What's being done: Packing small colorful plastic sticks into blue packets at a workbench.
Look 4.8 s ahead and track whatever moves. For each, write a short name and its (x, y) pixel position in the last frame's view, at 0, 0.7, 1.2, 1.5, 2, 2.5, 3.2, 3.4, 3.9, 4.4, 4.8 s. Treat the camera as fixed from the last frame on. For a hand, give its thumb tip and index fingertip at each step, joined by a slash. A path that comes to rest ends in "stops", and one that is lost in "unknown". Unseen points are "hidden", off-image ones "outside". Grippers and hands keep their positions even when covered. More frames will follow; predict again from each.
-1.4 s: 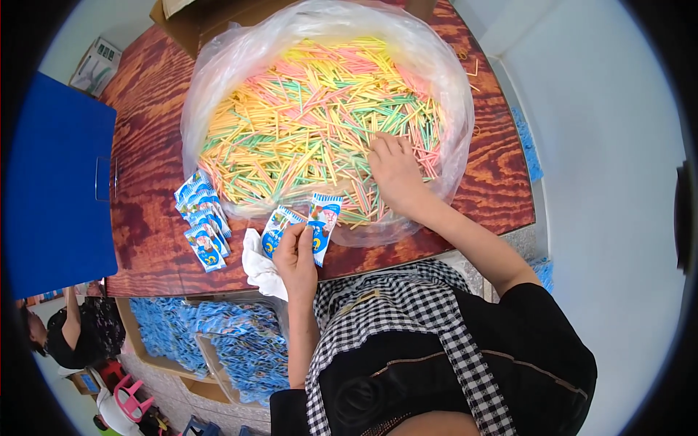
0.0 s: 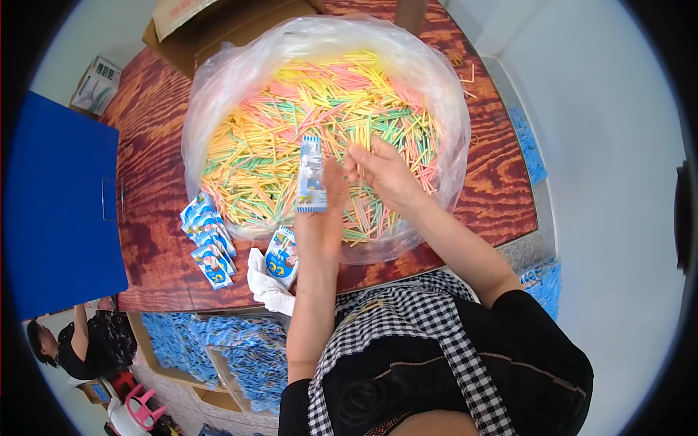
blue and white printed packet: (311, 174) (364, 210) (313, 210) (313, 213) (284, 237) (297, 239) (297, 242) (305, 240) (345, 230) (347, 237) (348, 239)
bunch of colorful plastic sticks: (360, 140) (361, 162) (361, 179) (355, 196) (358, 219) (359, 224) (359, 221) (361, 211) (371, 163) (363, 200) (356, 211)
left hand: (313, 179)/(322, 166) (333, 205)/(338, 196) (309, 210)/(325, 206) (313, 214)/(330, 213) (280, 246)/(285, 246) (289, 246)/(293, 242) (290, 250)/(292, 242) (294, 247)/(296, 240) (327, 234)/(329, 230) (328, 239)/(327, 232) (329, 244)/(326, 237)
right hand: (347, 153)/(342, 158) (338, 199)/(332, 187) (343, 187)/(339, 189) (341, 198)/(336, 194) (341, 225)/(330, 223) (340, 233)/(332, 230) (340, 229)/(331, 229) (343, 219)/(333, 222) (367, 145)/(345, 156) (354, 188)/(330, 190) (350, 189)/(324, 202)

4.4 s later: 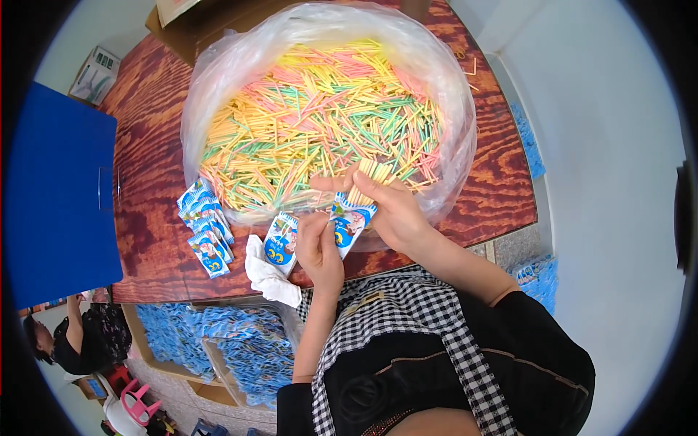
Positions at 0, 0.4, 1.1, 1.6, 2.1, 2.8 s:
blue and white printed packet: (349, 223) (351, 225) (354, 236) (347, 251) (351, 228) (364, 251)
bunch of colorful plastic sticks: (369, 183) (361, 194) (370, 217) (355, 221) hidden hidden
left hand: (330, 224)/(330, 217) (331, 230)/(328, 222) (335, 239)/(332, 231) (328, 247)/(325, 241) (336, 236)/(333, 228) (352, 252)/(346, 236)
right hand: (359, 171)/(335, 173) (356, 172)/(328, 184) (376, 161)/(326, 189) (333, 228)/(309, 220) (373, 191)/(369, 186) (366, 243)/(359, 241)

